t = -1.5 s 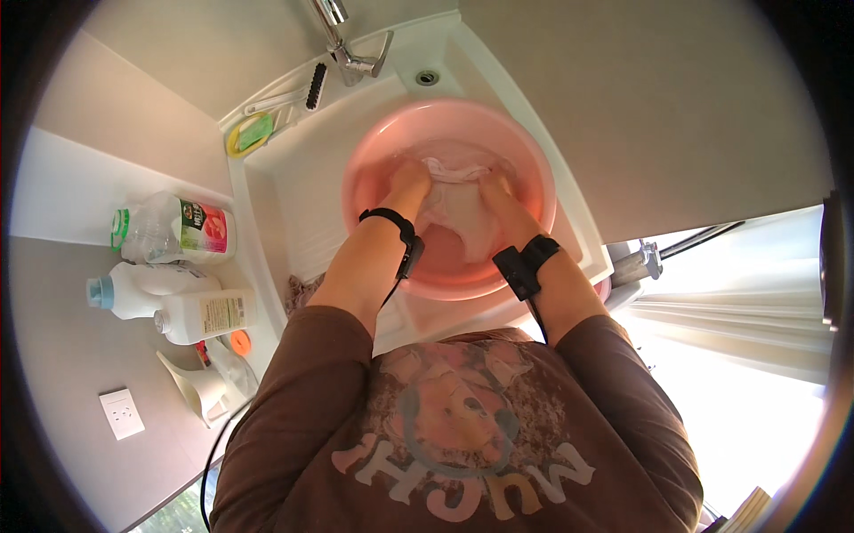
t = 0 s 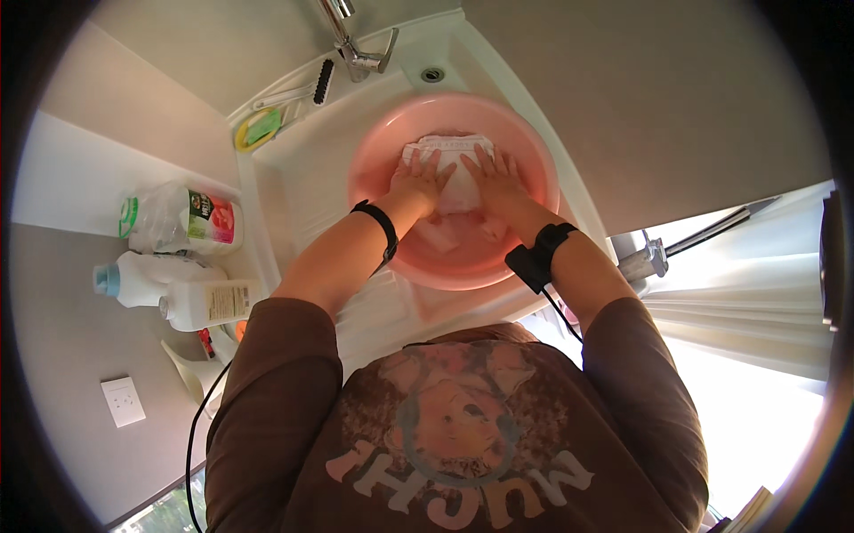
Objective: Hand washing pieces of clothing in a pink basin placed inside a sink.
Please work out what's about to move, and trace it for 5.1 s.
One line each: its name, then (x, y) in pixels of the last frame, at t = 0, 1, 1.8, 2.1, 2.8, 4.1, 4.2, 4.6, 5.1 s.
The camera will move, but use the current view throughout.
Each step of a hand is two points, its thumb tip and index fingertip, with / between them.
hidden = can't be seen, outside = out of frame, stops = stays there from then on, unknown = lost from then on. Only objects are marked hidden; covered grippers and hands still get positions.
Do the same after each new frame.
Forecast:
white underwear: (450, 176) (465, 190) (473, 193) (489, 176) (484, 181) (480, 167) (478, 178) (477, 196) (481, 198)
left hand: (438, 218)/(453, 165) (450, 189)/(457, 184) (453, 197)/(459, 193) (477, 202)/(495, 161) (477, 200)/(470, 199) (473, 171)/(467, 160) (462, 176)/(462, 154) (494, 207)/(482, 194) (485, 203)/(470, 175)
right hand: (480, 211)/(468, 158) (478, 168)/(471, 172) (491, 154)/(480, 156) (500, 152)/(495, 153) (502, 142)/(487, 146) (494, 147)/(473, 157) (484, 140)/(459, 152) (483, 159)/(469, 169) (486, 164)/(491, 161)

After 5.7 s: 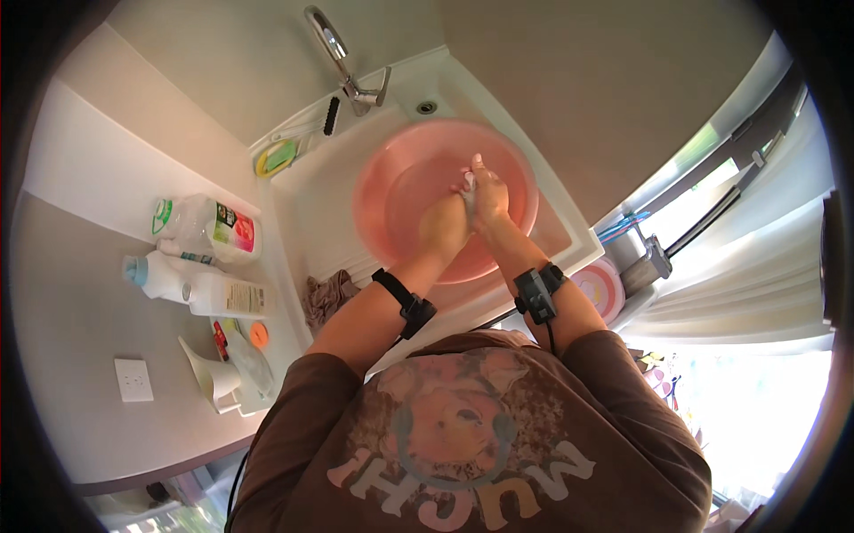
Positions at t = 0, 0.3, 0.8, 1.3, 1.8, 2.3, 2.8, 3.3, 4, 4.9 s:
white underwear: (468, 197) (474, 205) (461, 197) (472, 187) (473, 200) (412, 193) (274, 276) (307, 292) hidden hidden
taupe underwear: (327, 296) (327, 296) (327, 296) (327, 296) (327, 296) (327, 296) (326, 309) (358, 209) (418, 164) (440, 182)
left hand: (470, 219)/(462, 209) (483, 222)/(475, 223) (478, 220)/(468, 218) (466, 203)/(460, 174) (477, 214)/(469, 213) (430, 205)/(421, 201) (298, 278)/(290, 281) (326, 301)/(311, 302) (410, 158)/(401, 165) (418, 153)/(418, 153)
right hand: (475, 156)/(466, 172) (484, 156)/(483, 173) (449, 168)/(461, 172) (462, 168)/(469, 158) (481, 150)/(482, 163) (429, 163)/(433, 182) (340, 318)/(323, 303) (334, 184)/(338, 192) (440, 143)/(446, 149) (455, 152)/(459, 148)

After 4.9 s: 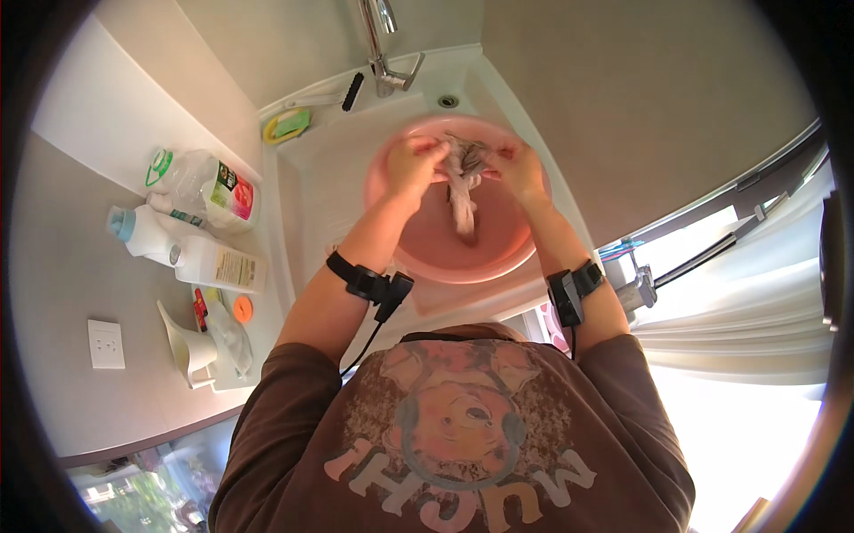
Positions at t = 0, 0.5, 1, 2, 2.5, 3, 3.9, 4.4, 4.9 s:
taupe underwear: (462, 180) (450, 176) (459, 185) (466, 186) (489, 194) (482, 194) (466, 179) (455, 186) (457, 186)
left hand: (447, 147)/(446, 147) (372, 126)/(383, 115) (432, 202)/(430, 161) (438, 197)/(448, 178) (483, 172)/(493, 163) (482, 161)/(480, 165) (449, 126)/(443, 141) (432, 176)/(430, 152) (443, 214)/(453, 182)
right hand: (482, 152)/(486, 150) (529, 170)/(522, 156) (493, 209)/(494, 175) (478, 196)/(497, 173) (510, 174)/(482, 166) (489, 171)/(476, 173) (481, 174)/(479, 172) (517, 158)/(526, 150) (457, 224)/(463, 184)

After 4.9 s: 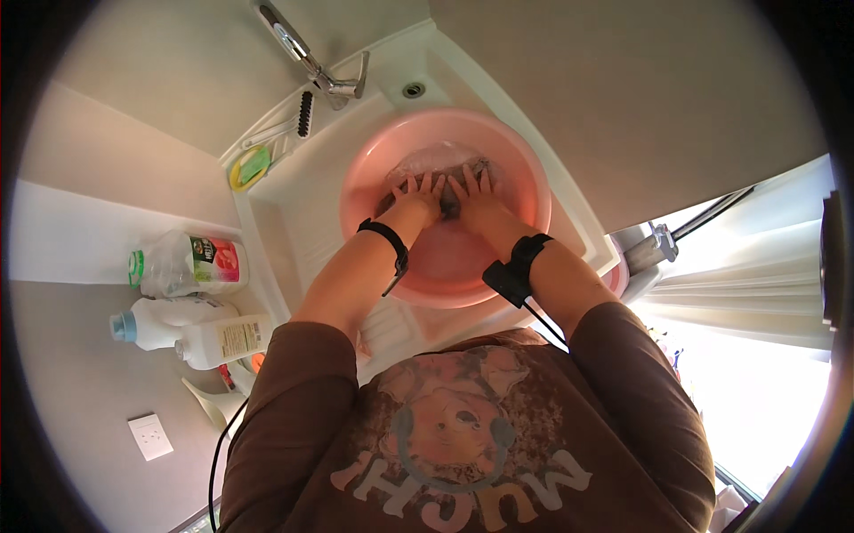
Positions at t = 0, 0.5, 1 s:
taupe underwear: (446, 180) (463, 198) (472, 200)
left hand: (437, 215)/(441, 178) (450, 200)/(452, 191) (470, 215)/(477, 206)
right hand: (454, 223)/(451, 178) (468, 189)/(466, 171) (480, 165)/(461, 170)

